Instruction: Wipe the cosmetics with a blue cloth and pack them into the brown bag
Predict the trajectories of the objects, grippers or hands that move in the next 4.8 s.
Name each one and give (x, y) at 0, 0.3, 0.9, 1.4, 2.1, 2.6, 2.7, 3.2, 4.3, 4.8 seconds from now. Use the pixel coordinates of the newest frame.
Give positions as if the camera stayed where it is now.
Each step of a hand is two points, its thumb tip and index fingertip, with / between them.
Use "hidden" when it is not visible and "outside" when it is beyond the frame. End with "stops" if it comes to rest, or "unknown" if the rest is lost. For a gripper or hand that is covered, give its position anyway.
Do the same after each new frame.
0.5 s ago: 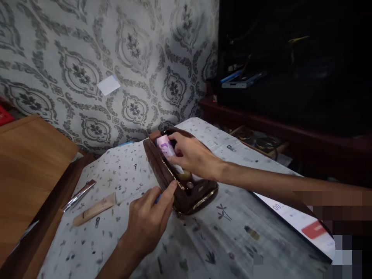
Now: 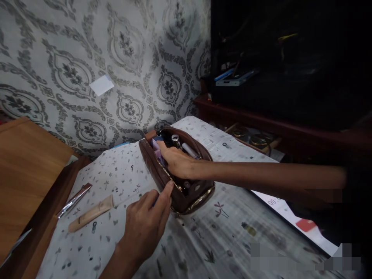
pink and white cosmetic tube: (158, 151) (160, 150) (160, 154) (163, 159) (162, 165) hidden hidden hidden hidden hidden
blue cloth: hidden hidden hidden hidden (148, 227) (112, 228) (105, 223) (94, 226) (79, 220) (105, 211)
shiny rose-gold tube: (74, 201) (74, 201) (74, 201) (74, 201) (74, 201) (74, 201) (74, 201) (74, 201) (75, 199) (103, 185)
beige cosmetic tube: (91, 214) (91, 214) (91, 214) (91, 214) (91, 214) (89, 216) (94, 211) (93, 212) (97, 238) (97, 238)
left hand: (168, 200)/(172, 183) (168, 199)/(173, 183) (167, 201)/(173, 183) (167, 201)/(172, 183) (155, 210)/(158, 194) (101, 211)/(104, 207) (92, 210)/(95, 204) (88, 210)/(89, 216) (81, 206)/(68, 208) (100, 191)/(100, 187)
right hand: (169, 167)/(158, 151) (169, 164)/(159, 149) (161, 150)/(160, 152) (160, 157)/(165, 159) (158, 143)/(157, 149) (134, 252)/(136, 256) (134, 251)/(135, 257) (136, 247)/(139, 254) (146, 249)/(141, 254) (140, 229)/(139, 215)

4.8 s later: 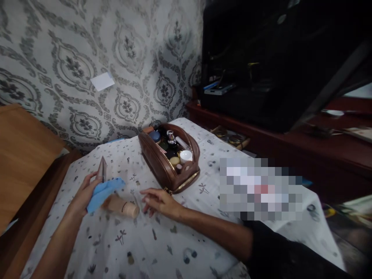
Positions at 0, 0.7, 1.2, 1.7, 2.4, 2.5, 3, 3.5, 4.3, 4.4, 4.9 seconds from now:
blue cloth: (105, 193) (147, 219) (115, 217) (138, 207) (126, 204) (127, 209) (129, 199) (121, 204) (125, 206) (123, 207) hidden
shiny rose-gold tube: (102, 171) (145, 187) (149, 196) (146, 201) (143, 200) (142, 201) (146, 203) (136, 203) (140, 205) (140, 204) (139, 216)
left hand: (102, 174)/(99, 173) (139, 213)/(137, 199) (99, 202)/(107, 202) (138, 220)/(147, 206) (125, 207)/(127, 195) (128, 213)/(131, 200) (134, 211)/(139, 200) (129, 213)/(131, 198) (136, 214)/(128, 205) (132, 212)/(129, 205) (131, 211)/(131, 210)
right hand: (141, 201)/(137, 194) (142, 204)/(142, 192) (142, 196)/(145, 200) (147, 222)/(145, 187) (150, 211)/(147, 198) (150, 211)/(147, 201) (147, 212)/(144, 200) (145, 209)/(139, 197) (144, 209)/(145, 199) (143, 209)/(145, 199) (144, 225)/(137, 219)

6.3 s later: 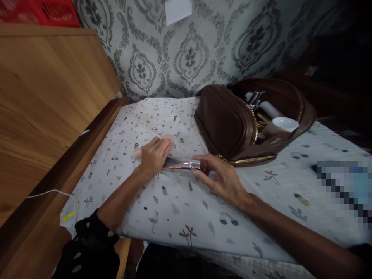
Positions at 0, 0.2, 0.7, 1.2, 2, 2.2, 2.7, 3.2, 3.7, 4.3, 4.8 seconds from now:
blue cloth: hidden (155, 161) (170, 159) (187, 158) (178, 166) (171, 168) (160, 165) (159, 164) (167, 159) (164, 159) (164, 162)
shiny rose-gold tube: (180, 164) (191, 165) (184, 161) (198, 159) (187, 163) (195, 166) (185, 161) (186, 155) (189, 164) (190, 161) (191, 170)
left hand: (173, 147)/(173, 147) (196, 173)/(194, 159) (182, 169)/(173, 155) (199, 167)/(195, 146) (176, 135)/(178, 137) (171, 134)/(177, 131) (172, 145)/(173, 144) (163, 137)/(166, 136) (172, 147)/(177, 134) (171, 143)/(170, 150) (170, 145)/(174, 144)
right hand: (193, 170)/(192, 160) (194, 168)/(194, 161) (193, 169)/(192, 155) (201, 159)/(204, 161) (191, 179)/(181, 155) (199, 162)/(182, 155) (193, 168)/(183, 160) (195, 164)/(191, 162) (193, 164)/(192, 169) (197, 161)/(193, 167) (198, 164)/(190, 165)

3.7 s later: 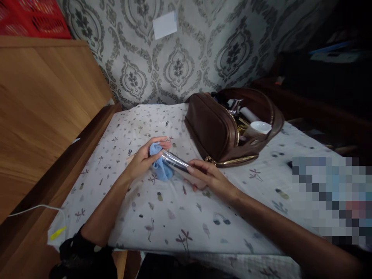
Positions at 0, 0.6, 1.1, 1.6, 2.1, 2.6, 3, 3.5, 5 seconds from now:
blue cloth: (160, 164) (158, 164) (158, 168) (171, 170) (190, 174) (203, 173) (228, 115) (222, 123) (219, 123)
shiny rose-gold tube: (181, 167) (183, 165) (183, 174) (187, 167) (205, 158) (257, 172) outside (306, 97) (235, 109)
left hand: (165, 153)/(169, 140) (164, 149)/(163, 155) (162, 150)/(167, 149) unknown
right hand: (185, 168)/(185, 173) (188, 164)/(186, 171) (190, 167)/(183, 168) (201, 159)/(192, 162) (224, 146)/(212, 142) (365, 171)/(322, 147) unknown

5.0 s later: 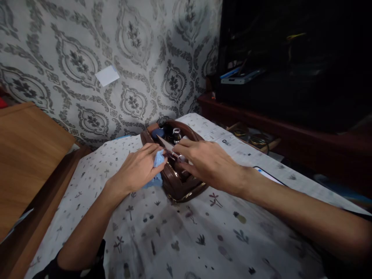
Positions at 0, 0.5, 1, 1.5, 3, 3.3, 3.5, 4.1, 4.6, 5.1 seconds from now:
blue cloth: (158, 167) (159, 166) (154, 169) (154, 169) (116, 193) (120, 201) (123, 207) (117, 205) (109, 220) (107, 220)
beige cosmetic tube: (115, 201) (115, 201) (115, 201) (115, 201) (128, 212) (129, 208) (136, 219) (141, 202) (161, 226) (158, 234)
left hand: (166, 158)/(164, 153) (166, 157)/(164, 153) (160, 147)/(156, 147) (161, 146)/(161, 138) (121, 191)/(118, 191) unknown
right hand: (178, 159)/(176, 157) (179, 161)/(180, 161) (179, 160)/(175, 154) (175, 161)/(168, 152) (114, 252)/(126, 204) (128, 241)/(130, 204) (131, 237)/(130, 218) (132, 222)/(137, 211) (129, 203)/(131, 210) (116, 244)/(126, 242)

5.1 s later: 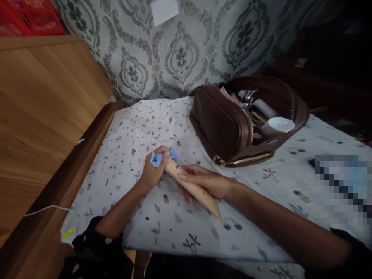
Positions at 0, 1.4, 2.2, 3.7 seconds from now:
blue cloth: (162, 157) (156, 165) (159, 167) (156, 175)
beige cosmetic tube: (192, 187) (191, 179) stops
left hand: (169, 151)/(170, 160) (166, 151)/(168, 155) (169, 164)/(172, 155) (169, 158)/(170, 157)
right hand: (177, 175)/(176, 179) (177, 178)/(179, 171) stops

